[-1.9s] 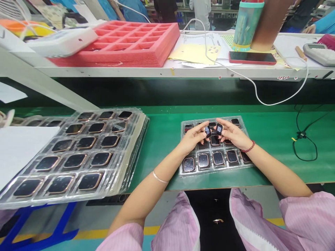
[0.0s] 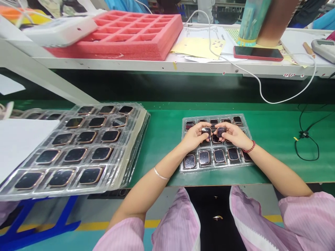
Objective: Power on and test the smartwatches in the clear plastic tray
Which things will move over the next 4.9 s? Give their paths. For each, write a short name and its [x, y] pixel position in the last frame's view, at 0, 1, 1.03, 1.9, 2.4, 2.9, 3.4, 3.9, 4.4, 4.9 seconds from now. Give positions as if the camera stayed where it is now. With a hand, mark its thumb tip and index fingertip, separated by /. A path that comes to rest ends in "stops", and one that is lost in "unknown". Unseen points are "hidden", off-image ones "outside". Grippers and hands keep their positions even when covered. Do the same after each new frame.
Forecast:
square smartwatch with rose-gold case: [206, 131] [190, 139] [190, 139] hidden hidden hidden hidden hidden hidden hidden
square smartwatch with rose-gold case: [221, 131] hidden hidden [203, 143] stops
square smartwatch with rose-gold case: [216, 139] [218, 137] [218, 137] [210, 127] [211, 128] [208, 129] [211, 131] stops
square smartwatch with rose-gold case: hidden [230, 137] [230, 136] [225, 123] [223, 126] [224, 128] [229, 132] stops
left hand: [211, 135]/[211, 126] [220, 139]/[217, 135] [220, 140]/[218, 136] [212, 129]/[211, 117] [213, 131]/[213, 122] [213, 138]/[211, 118] [214, 129]/[214, 125] [214, 131]/[214, 125] stops
right hand: [219, 135]/[214, 127] [232, 136]/[233, 133] [232, 137]/[233, 134] [225, 125]/[220, 117] [225, 131]/[218, 122] [223, 133]/[219, 122] [225, 127]/[223, 128] [223, 132]/[221, 126] stops

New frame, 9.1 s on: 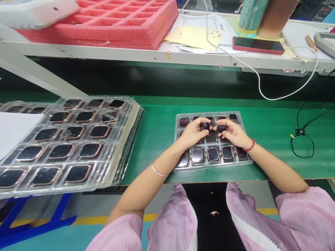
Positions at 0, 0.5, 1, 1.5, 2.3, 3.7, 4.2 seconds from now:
left hand: [208, 132]/[210, 123] [208, 132]/[210, 123] [206, 134]/[210, 122] [205, 135]/[210, 120] [208, 134]/[211, 121] [210, 125]/[210, 127] [209, 127]/[213, 123]
right hand: [221, 133]/[214, 124] [221, 134]/[214, 126] [221, 136]/[214, 126] [221, 133]/[216, 121] [221, 134]/[215, 124] [219, 132]/[217, 131] [220, 134]/[217, 131]

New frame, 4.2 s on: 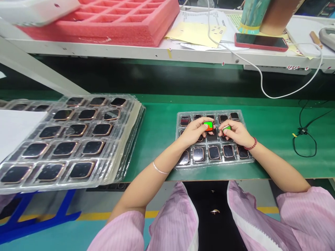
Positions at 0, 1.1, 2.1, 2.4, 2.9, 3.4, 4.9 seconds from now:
left hand: [210, 126]/[214, 121] [211, 132]/[212, 123] [210, 131]/[212, 120] [206, 133]/[212, 119] [211, 130]/[211, 121] stops
right hand: [221, 132]/[218, 130] [222, 134]/[217, 126] [221, 134]/[218, 126] [222, 134]/[219, 126] [222, 133]/[217, 123] [220, 132]/[218, 115] [219, 133]/[218, 123]

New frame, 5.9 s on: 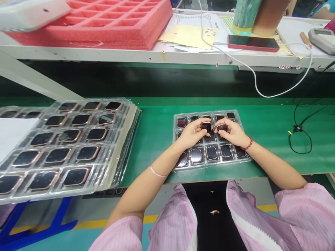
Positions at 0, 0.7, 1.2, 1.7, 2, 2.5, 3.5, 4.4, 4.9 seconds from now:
square smartwatch with rose-gold case: [206, 128] [206, 128] [206, 128] [206, 128] [205, 127] [205, 126] [207, 127] [204, 127] [196, 128]
square smartwatch with rose-gold case: [222, 128] [221, 128] [221, 130] [222, 129] [222, 129] [222, 129] hidden [219, 126] [256, 137]
left hand: [209, 132]/[212, 121] [209, 132]/[212, 123] [211, 131]/[211, 125] [208, 131]/[211, 122] [206, 133]/[211, 122] [207, 139]/[210, 122] [207, 134]/[210, 120] [207, 131]/[208, 122] unknown

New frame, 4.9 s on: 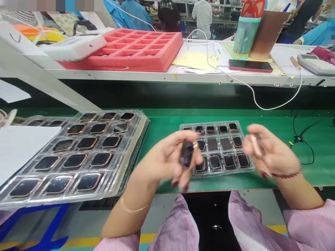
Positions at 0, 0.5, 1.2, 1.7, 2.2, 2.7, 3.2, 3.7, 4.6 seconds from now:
square smartwatch with rose-gold case: [201, 138] [189, 140] [206, 135] [206, 135] [210, 133] [212, 136] [212, 136] [212, 136] [207, 136]
square smartwatch with rose-gold case: [256, 145] [263, 140] [220, 136] [221, 137] [218, 134] [218, 137] [217, 136] [217, 136] [220, 137]
right hand: [256, 157]/[238, 134] [243, 143]/[227, 137] [219, 139]/[214, 133] [219, 140]/[214, 132] [219, 138]/[215, 128] [218, 140]/[215, 132] [218, 141]/[214, 133] [218, 140]/[214, 133] [219, 138]/[216, 134]

